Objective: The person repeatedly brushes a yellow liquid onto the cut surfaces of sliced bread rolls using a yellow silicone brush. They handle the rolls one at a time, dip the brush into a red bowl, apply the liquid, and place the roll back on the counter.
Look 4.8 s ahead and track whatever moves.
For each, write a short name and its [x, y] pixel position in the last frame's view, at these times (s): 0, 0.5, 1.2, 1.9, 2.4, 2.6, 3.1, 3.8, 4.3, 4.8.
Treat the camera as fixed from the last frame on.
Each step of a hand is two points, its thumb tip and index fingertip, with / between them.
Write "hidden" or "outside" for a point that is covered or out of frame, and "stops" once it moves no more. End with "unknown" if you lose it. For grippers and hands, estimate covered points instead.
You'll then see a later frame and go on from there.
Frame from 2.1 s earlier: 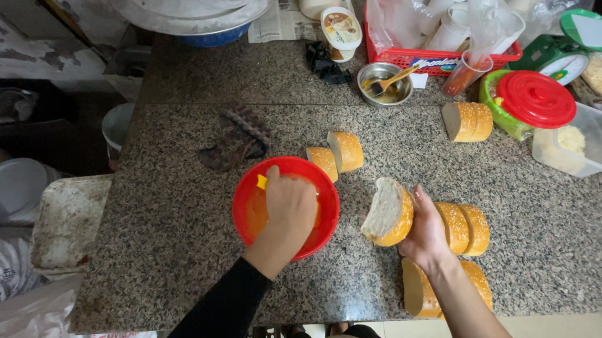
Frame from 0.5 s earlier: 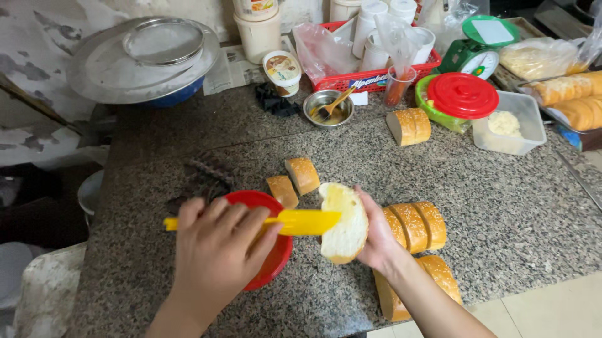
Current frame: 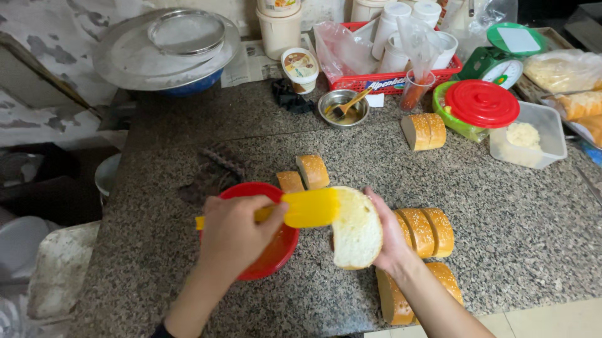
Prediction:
yellow silicone spatula: [292, 210] [272, 226] [272, 229] [296, 235] [313, 198] [333, 234] [324, 209] [357, 251] [395, 209] [377, 221]
sesame bread slice: [357, 228] [351, 222] [332, 222] [345, 206] [334, 246] [349, 252] [345, 259] [440, 256] [501, 233] [460, 232]
left hand: [288, 208]/[275, 208] [256, 219]/[256, 226] [265, 227]/[258, 236] [287, 248]/[285, 229] [306, 201]/[292, 193] [320, 234]/[312, 216] [316, 215]/[302, 207] [354, 245]/[338, 240] [394, 205]/[374, 205] [373, 220]/[359, 220]
right hand: [370, 190]/[339, 200] [379, 199]/[349, 198] [369, 202]/[340, 207] [366, 185]/[337, 186] [336, 203]/[303, 228] [338, 205]/[311, 228] [350, 218]/[325, 229] [447, 222]/[415, 222] [494, 212]/[475, 206] [438, 213]/[430, 210]

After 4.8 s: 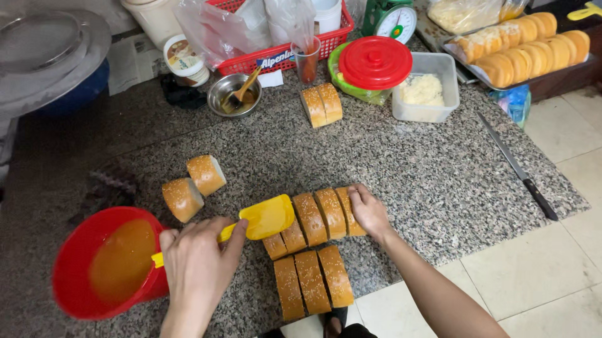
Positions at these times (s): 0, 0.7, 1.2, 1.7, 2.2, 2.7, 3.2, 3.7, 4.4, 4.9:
yellow silicone spatula: [249, 223] [236, 154] [231, 163] [193, 173] [104, 227] [181, 240] [161, 245] [133, 228] [148, 229] [163, 243]
sesame bread slice: [313, 107] [315, 106] [298, 110] [273, 111] [242, 178] [253, 218] [253, 222] [226, 232] [251, 235] [260, 246]
left hand: [240, 225]/[230, 226] [234, 168]/[223, 159] [227, 177]/[216, 171] [188, 188]/[178, 185] [96, 233]/[83, 243] [162, 237]/[168, 246] [151, 244]/[145, 252] [120, 250]/[114, 230] [140, 229]/[136, 229] [141, 239]/[136, 244]
right hand: [350, 188]/[349, 184] [319, 121]/[331, 105] [284, 122]/[308, 98] [265, 115]/[293, 79] [263, 144]/[237, 154] [276, 187]/[254, 193] [272, 189]/[250, 196] [246, 194]/[222, 200] [263, 189]/[241, 195] [265, 194]/[242, 207]

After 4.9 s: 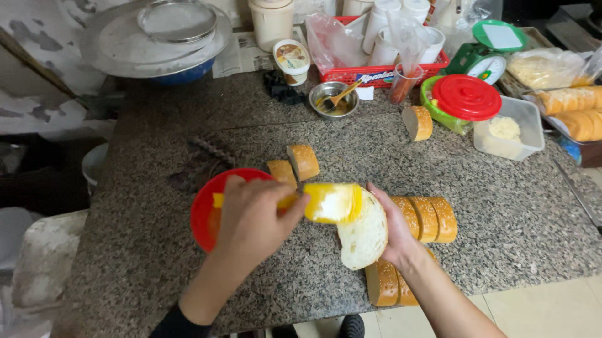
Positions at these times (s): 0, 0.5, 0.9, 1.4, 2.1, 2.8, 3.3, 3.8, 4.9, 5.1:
yellow silicone spatula: [312, 202] [253, 212] [227, 209] [256, 211] [294, 211] [317, 173] [310, 221] [284, 171] [239, 224] [235, 222]
sesame bread slice: [363, 230] [345, 214] [348, 216] [339, 207] [347, 198] [340, 224] [346, 210] [342, 216] [319, 234] [313, 229]
left hand: [299, 194]/[284, 199] [238, 211]/[237, 219] [264, 206]/[267, 215] [248, 209]/[243, 211] [278, 226]/[276, 207] [320, 185]/[309, 175] [304, 215]/[287, 220] [285, 174]/[270, 182] [235, 222]/[224, 228] [231, 219]/[219, 226]
right hand: [371, 186]/[344, 194] [362, 190]/[335, 195] [365, 195]/[337, 198] [361, 187]/[334, 190] [361, 172]/[337, 178] [341, 190]/[317, 205] [354, 176]/[328, 190] [351, 177]/[326, 188] [315, 261]/[338, 214] [306, 250]/[324, 206]

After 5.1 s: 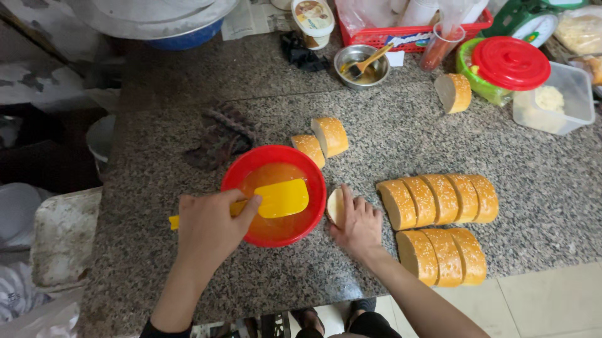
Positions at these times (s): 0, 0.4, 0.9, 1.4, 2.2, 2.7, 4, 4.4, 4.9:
yellow silicone spatula: [262, 204] [291, 198] [304, 199] [287, 198] [326, 195] [353, 177] [304, 195] [292, 195] [318, 180]
sesame bread slice: [337, 207] [363, 198] [366, 200] [362, 193] [391, 187] [393, 212] [374, 195] [365, 190] [368, 178]
left hand: [259, 202]/[244, 208] [277, 192]/[276, 201] [289, 190]/[289, 199] [278, 192]/[270, 196] [315, 210]/[313, 187] [342, 168]/[326, 164] [289, 187]/[291, 197] [284, 191]/[275, 198] [304, 194]/[300, 182]
right hand: [330, 229]/[348, 184] [373, 200]/[383, 165] [396, 173]/[364, 181] [385, 168]/[356, 174] [391, 155]/[358, 162] [384, 164]/[355, 172] [396, 173]/[365, 176] [394, 172]/[362, 174] [385, 154]/[353, 155]

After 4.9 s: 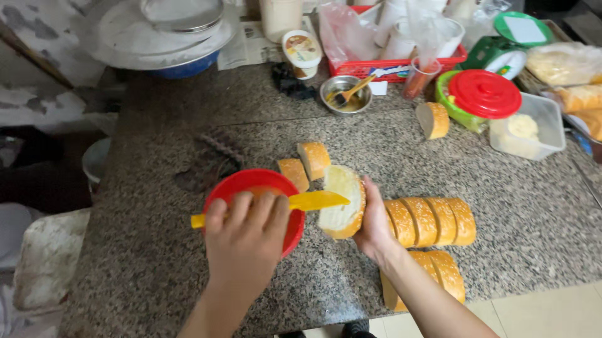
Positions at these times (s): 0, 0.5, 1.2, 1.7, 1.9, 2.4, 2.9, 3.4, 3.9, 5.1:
yellow silicone spatula: [295, 204] [328, 234] [363, 230] [375, 197] [402, 223] [398, 216] [389, 227] [376, 203] [364, 152] [345, 138]
sesame bread slice: [342, 202] [351, 215] [384, 232] [438, 227] [466, 222] [500, 262] [452, 278] [469, 273] stops
sesame bread slice: [433, 120] [433, 120] [433, 120] [433, 120] [433, 120] [433, 120] [433, 120] [433, 120] [433, 120] [397, 132]
left hand: [282, 217]/[278, 205] [312, 233]/[298, 219] [354, 221]/[336, 212] [378, 199]/[355, 198] [400, 218]/[381, 215] [400, 215]/[377, 213] [391, 225]/[369, 223] [374, 209]/[358, 203] [359, 161]/[348, 149] [343, 147]/[328, 139]
right hand: [366, 179]/[336, 179] [360, 189]/[333, 200] [383, 193]/[357, 205] [431, 191]/[401, 197] [460, 191]/[428, 193] [504, 241]/[480, 230] [442, 255]/[435, 250] [483, 227]/[474, 226] [453, 149]/[461, 147] [385, 134]/[417, 107]

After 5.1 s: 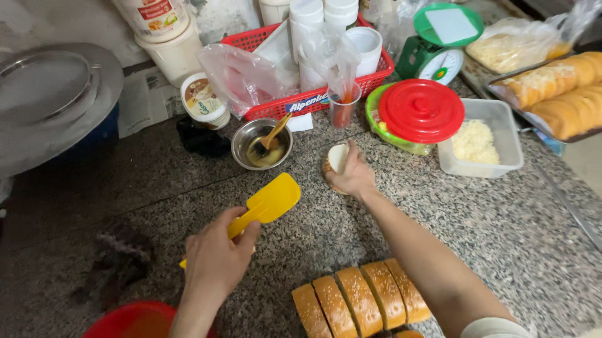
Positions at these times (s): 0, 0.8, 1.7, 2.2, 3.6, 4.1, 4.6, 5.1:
yellow silicone spatula: [259, 208] [156, 329] [184, 334] outside outside [208, 317] [186, 333] outside
sesame bread slice: [337, 166] [288, 292] [286, 296] [260, 307] [301, 297] [295, 292] [283, 294] [262, 284]
left hand: [255, 226]/[241, 213] [139, 335]/outside [171, 332]/outside outside outside [185, 316]/[193, 323] [172, 331]/outside outside
right hand: [322, 172]/[353, 132] [311, 253]/[280, 256] [307, 263]/[281, 268] [279, 263]/[250, 272] [307, 248]/[281, 254] [311, 259]/[279, 265] [308, 261]/[273, 270] [284, 249]/[252, 254]

